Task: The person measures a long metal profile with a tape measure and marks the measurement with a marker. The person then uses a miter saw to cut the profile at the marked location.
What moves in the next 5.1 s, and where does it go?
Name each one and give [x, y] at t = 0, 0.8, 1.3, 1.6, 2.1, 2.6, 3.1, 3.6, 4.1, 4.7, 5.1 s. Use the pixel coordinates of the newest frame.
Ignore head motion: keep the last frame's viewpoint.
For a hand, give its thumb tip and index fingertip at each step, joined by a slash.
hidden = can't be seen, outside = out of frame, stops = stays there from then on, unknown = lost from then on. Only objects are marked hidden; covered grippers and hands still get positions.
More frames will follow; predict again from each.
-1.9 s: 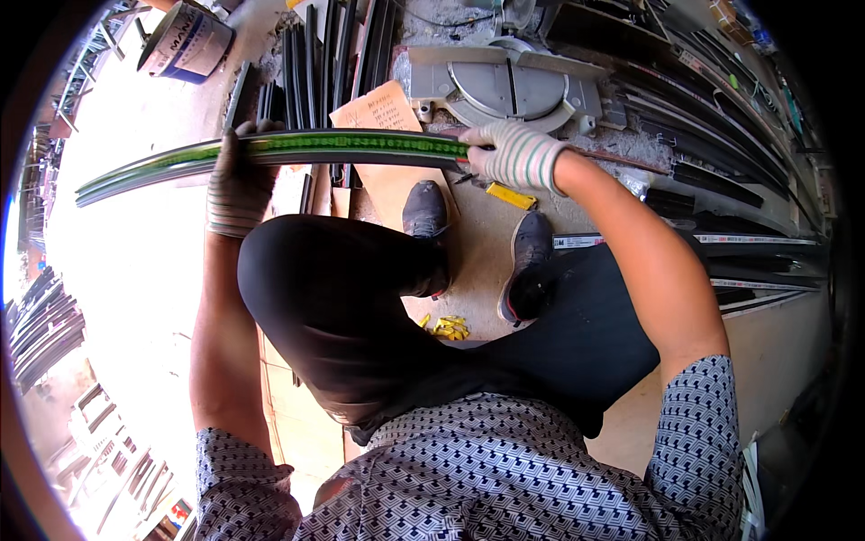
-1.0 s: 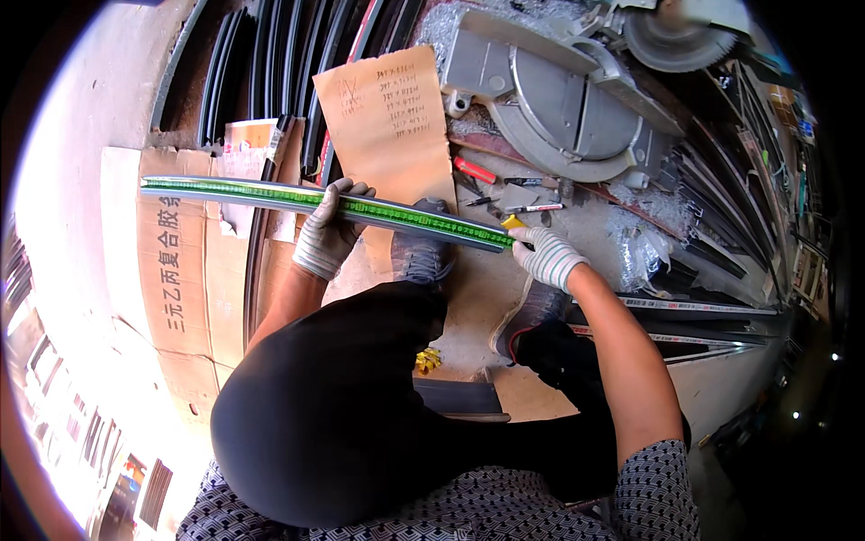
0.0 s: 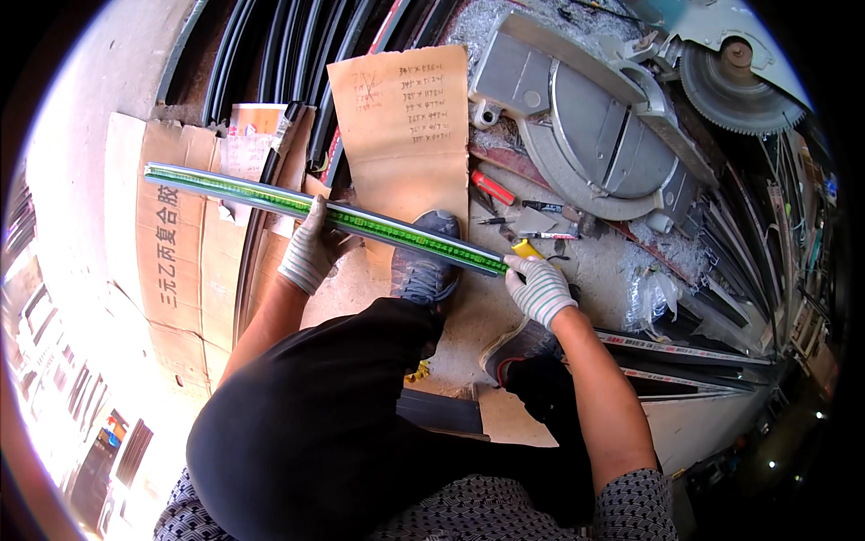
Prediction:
left hand: [318, 198]/[342, 204] [370, 226]/[384, 231] [372, 225]/[385, 231] [378, 227]/[388, 231] stops

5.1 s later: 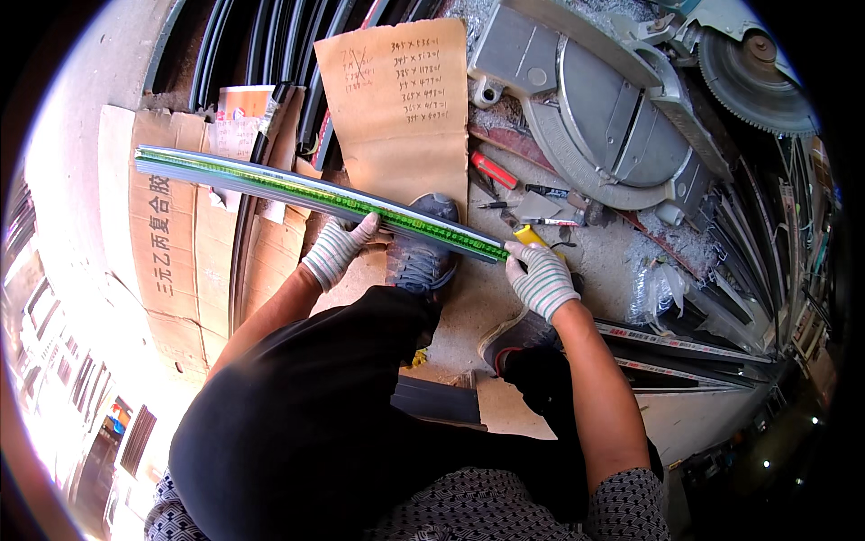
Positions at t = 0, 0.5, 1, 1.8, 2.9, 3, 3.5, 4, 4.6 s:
long dark metal profile: [320, 197] [321, 199] [321, 198] [321, 199] [317, 195] [316, 194] [308, 186] [304, 190] [331, 201]
tape measure with green blade: [346, 203] [346, 204] [347, 202] [347, 203] [339, 202] [338, 200] [323, 190] [318, 192] [354, 205]
left hand: [374, 215]/[384, 215] [374, 215]/[385, 216] [375, 216]/[384, 216] [374, 215]/[385, 217] [388, 243]/[380, 232] [388, 239]/[385, 210] [374, 228]/[379, 194] [376, 227]/[372, 202] [365, 225]/[370, 193]

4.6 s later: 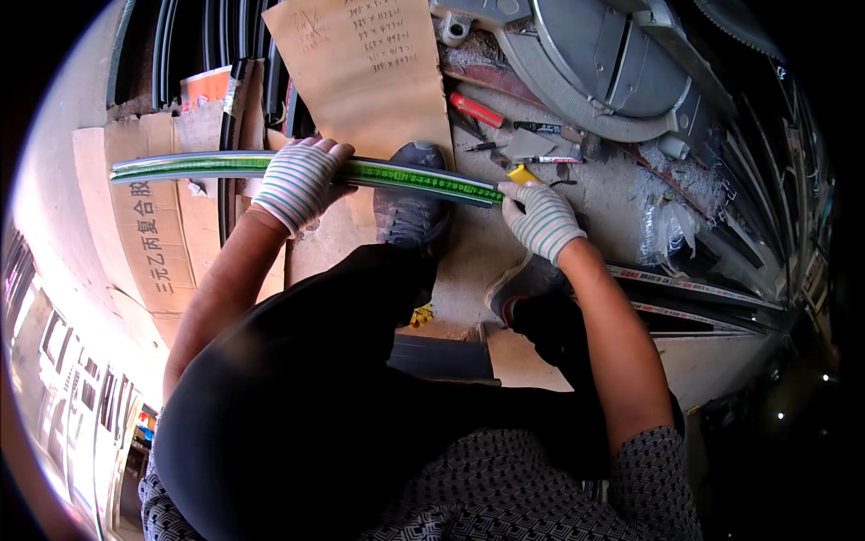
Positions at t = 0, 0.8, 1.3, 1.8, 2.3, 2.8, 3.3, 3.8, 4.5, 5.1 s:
left hand: [346, 187]/[346, 153] [344, 189]/[346, 152] [344, 188]/[346, 152] [345, 187]/[346, 150] [348, 186]/[351, 141] [362, 215]/[365, 197] [369, 216]/[370, 202] [368, 216]/[369, 203] [367, 217]/[369, 203] [363, 199]/[367, 160]

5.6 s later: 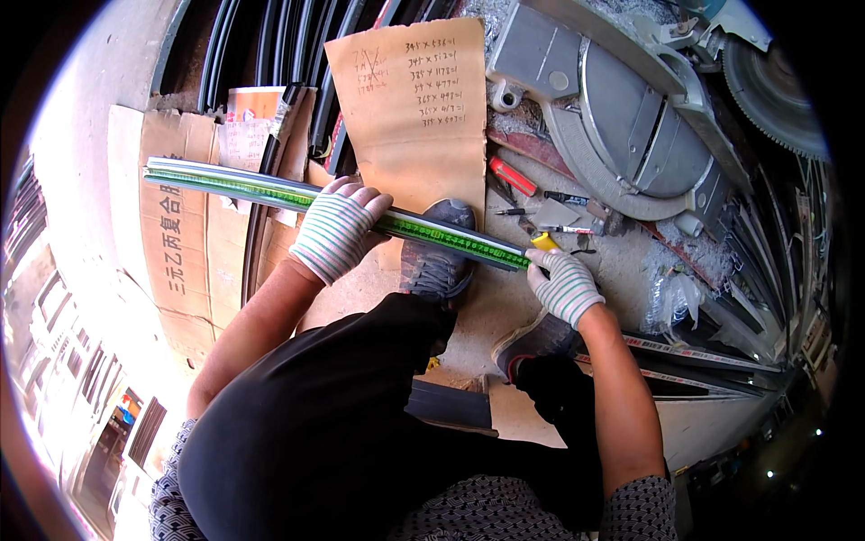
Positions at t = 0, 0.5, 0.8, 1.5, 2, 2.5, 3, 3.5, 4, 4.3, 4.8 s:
left hand: [381, 237]/[388, 200] [384, 234]/[388, 204] [381, 236]/[387, 202] [380, 234]/[388, 198] [379, 234]/[386, 198] [380, 236]/[388, 201] [385, 233]/[392, 198] [388, 242]/[396, 203] [414, 219]/[412, 184] [420, 198]/[415, 166] [431, 192]/[421, 163]

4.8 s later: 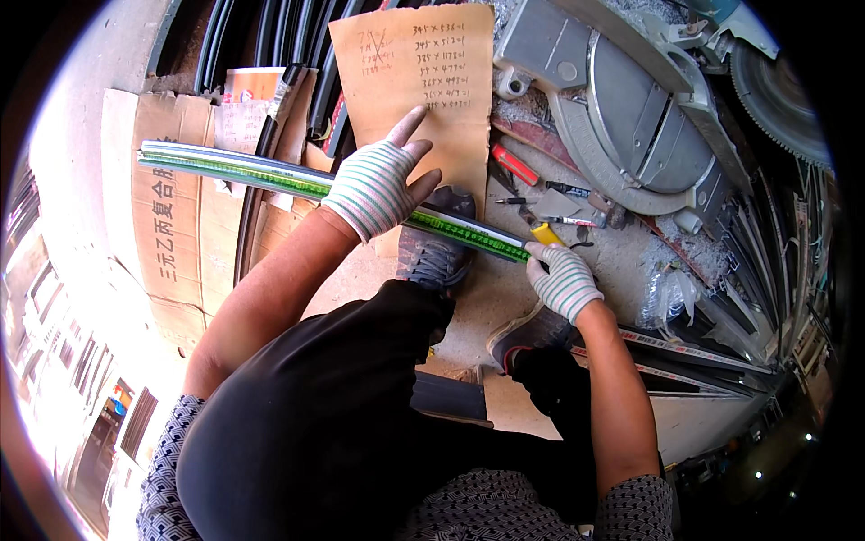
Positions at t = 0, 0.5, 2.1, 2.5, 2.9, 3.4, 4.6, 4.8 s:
left hand: [432, 177]/[422, 148] [432, 184]/[420, 158] [428, 149]/[420, 118] stops

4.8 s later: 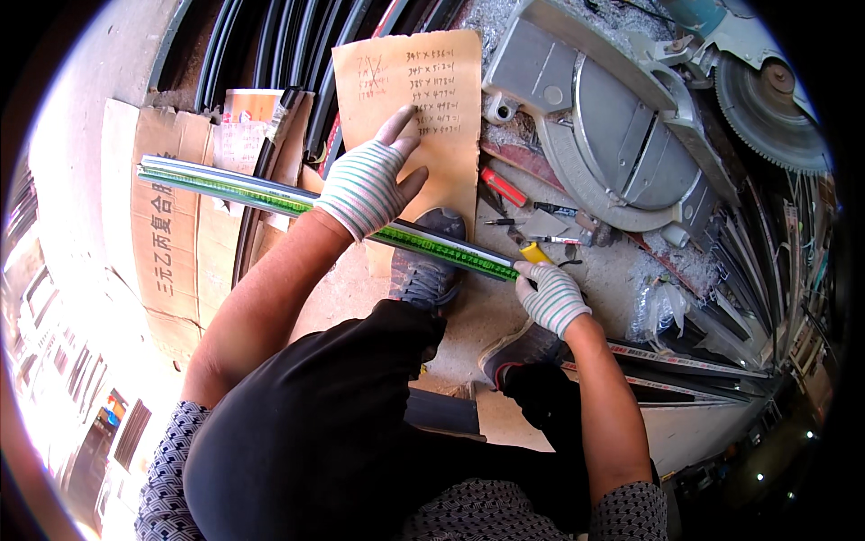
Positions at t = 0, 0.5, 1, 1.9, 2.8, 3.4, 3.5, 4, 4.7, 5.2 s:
left hand: [417, 172]/[413, 142] [419, 172]/[413, 142] [418, 173]/[413, 142] [357, 202]/[359, 185] [359, 235]/[356, 195] [382, 239]/[376, 202] [379, 241]/[375, 200] [362, 235]/[363, 196] [358, 237]/[362, 203] [356, 237]/[361, 204]

